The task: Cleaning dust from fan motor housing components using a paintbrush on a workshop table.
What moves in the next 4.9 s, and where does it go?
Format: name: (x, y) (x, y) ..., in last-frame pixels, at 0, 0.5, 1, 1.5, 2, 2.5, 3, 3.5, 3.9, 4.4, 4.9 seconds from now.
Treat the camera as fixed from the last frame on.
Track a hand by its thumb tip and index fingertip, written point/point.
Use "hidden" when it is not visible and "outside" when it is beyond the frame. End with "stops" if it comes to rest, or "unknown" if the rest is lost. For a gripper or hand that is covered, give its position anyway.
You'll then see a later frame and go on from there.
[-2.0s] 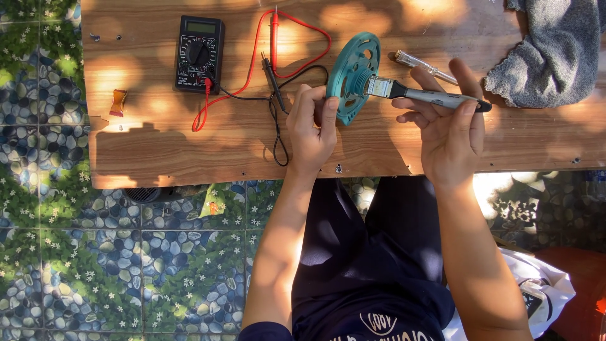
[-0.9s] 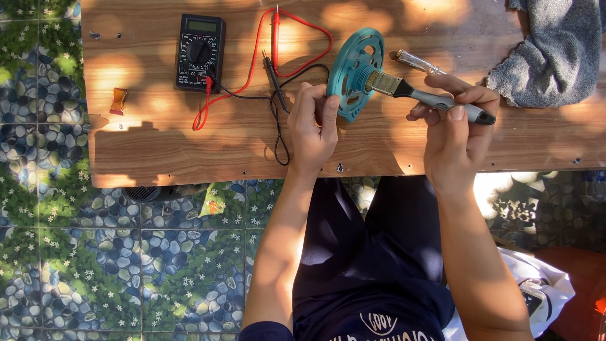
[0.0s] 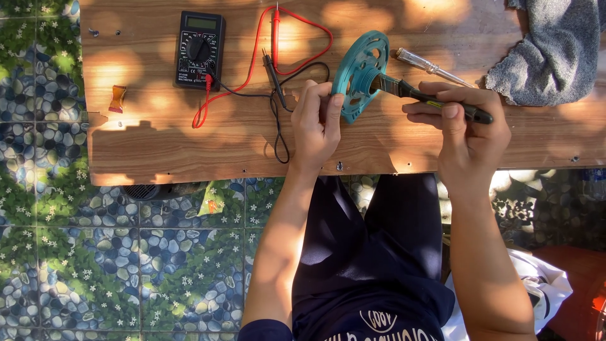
teal round fan motor housing cover: (361, 77) (356, 76) (366, 87) (363, 82) (362, 81) (386, 86) (386, 86) (350, 62) (335, 61) (339, 61) (347, 62)
black-handled paintbrush: (429, 99) (432, 96) (439, 104) (428, 110) (429, 109) (453, 110) (454, 112) (436, 97) (491, 100) (496, 105) (418, 174)
left hand: (342, 95)/(338, 92) (338, 94)/(333, 93) (341, 96)/(338, 91) (340, 96)/(335, 91) (344, 99)/(336, 95) (367, 113)/(361, 106) (371, 115)/(366, 108) (344, 96)/(338, 100) (329, 99)/(321, 103) (330, 97)/(323, 102) (335, 93)/(331, 98)
right hand: (448, 105)/(447, 97) (470, 104)/(465, 93) (500, 98)/(473, 100) (448, 119)/(454, 107) (444, 116)/(452, 104) (464, 105)/(475, 100) (475, 111)/(483, 108) (451, 99)/(451, 91) (491, 95)/(493, 92) (510, 100)/(504, 94) (446, 185)/(437, 179)

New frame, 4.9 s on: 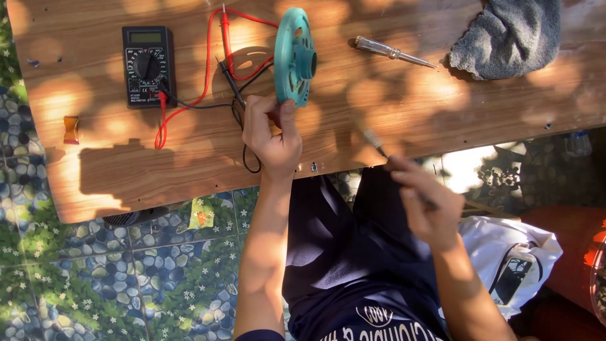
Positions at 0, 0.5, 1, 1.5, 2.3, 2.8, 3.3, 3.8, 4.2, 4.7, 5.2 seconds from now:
teal round fan motor housing cover: (295, 59) (291, 52) (295, 49) (292, 50) (292, 49) (296, 52) (285, 45) (213, 87) (195, 154) (197, 160) (187, 172)
black-handled paintbrush: (393, 164) (528, 136) (576, 149) (597, 133) outside outside (403, 140) (380, 131) (350, 141) (317, 146) (403, 118)
left hand: (289, 95)/(286, 100) (287, 94)/(280, 95) (284, 89)/(275, 96) (279, 88)/(275, 90) (280, 89)/(273, 88) (283, 88)/(275, 91) (271, 86)/(271, 86) (199, 142)/(201, 138) (189, 203)/(188, 194) (197, 210)/(197, 203) (190, 225)/(188, 219)
right hand: (423, 172)/(412, 167) (513, 167)/(517, 152) (569, 182)/(584, 164) (578, 160)/(583, 144) outside outside (437, 157)/(427, 192) (372, 166)/(374, 194) (341, 181)/(346, 221) (332, 176)/(331, 201) (399, 166)/(387, 190)

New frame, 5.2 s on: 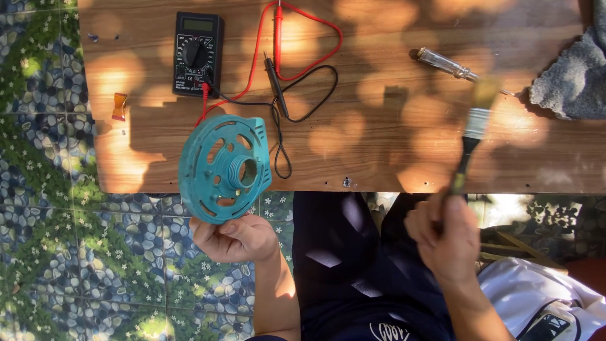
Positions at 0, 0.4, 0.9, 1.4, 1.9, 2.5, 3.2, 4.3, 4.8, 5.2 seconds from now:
teal round fan motor housing cover: (224, 169) (225, 180) (230, 178) (244, 177) (252, 176) (260, 174) (248, 173) (268, 166) stops
black-handled paintbrush: (469, 147) (537, 166) (587, 234) (513, 189) (511, 189) (499, 190) (471, 171) (467, 172) (504, 184) (486, 166)
left hand: (222, 225)/(220, 215) (222, 237)/(223, 227) (226, 234)/(224, 220) (238, 233)/(236, 219) (244, 232)/(244, 218) (246, 219)/(250, 213) (240, 219)/(241, 211) (259, 213)/(259, 205) stops
right hand: (450, 199)/(430, 222) (531, 206)/(499, 227) (571, 245)/(523, 249) (491, 232)/(464, 249) (498, 227)/(472, 246) (495, 226)/(462, 240) (489, 219)/(458, 227) (483, 221)/(455, 223) (504, 233)/(467, 232) (493, 214)/(459, 220)

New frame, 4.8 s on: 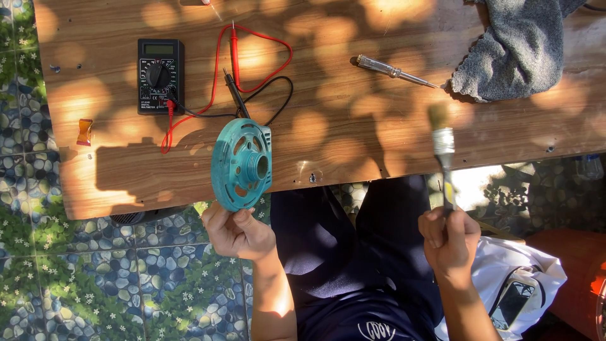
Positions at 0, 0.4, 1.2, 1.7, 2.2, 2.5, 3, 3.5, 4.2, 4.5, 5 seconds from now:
teal round fan motor housing cover: (241, 164) (241, 164) (270, 150) (307, 90) stops
black-handled paintbrush: (446, 166) (429, 153) (437, 159) (438, 141) (392, 145) (396, 142) (390, 145) (404, 150) (397, 141) (419, 144) (430, 143)
left hand: (235, 205)/(235, 202) (232, 206)/(235, 200) (263, 189)/(259, 187) (296, 119)/(297, 118) stops
right hand: (453, 206)/(424, 212) (442, 193)/(416, 203) (457, 198)/(434, 220) (457, 180)/(434, 205) (417, 181)/(398, 198) (424, 181)/(403, 198) (415, 183)/(395, 196) (434, 189)/(411, 208) (413, 186)/(394, 196) (428, 188)/(409, 208) (433, 194)/(415, 213)

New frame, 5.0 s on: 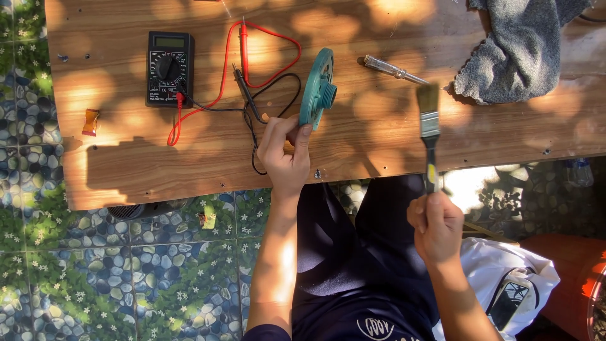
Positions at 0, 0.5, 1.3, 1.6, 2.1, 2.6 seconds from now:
teal round fan motor housing cover: (318, 89) (318, 89) (319, 90) (327, 96) (331, 103) (327, 104)
black-handled paintbrush: (431, 147) (410, 152) (422, 139) (373, 147) (402, 128) (400, 130)
right hand: (434, 195)/(415, 214) (434, 189)/(424, 223) (444, 187)/(424, 210) (413, 176)/(399, 181) (443, 167)/(423, 174) (438, 161)/(430, 174)

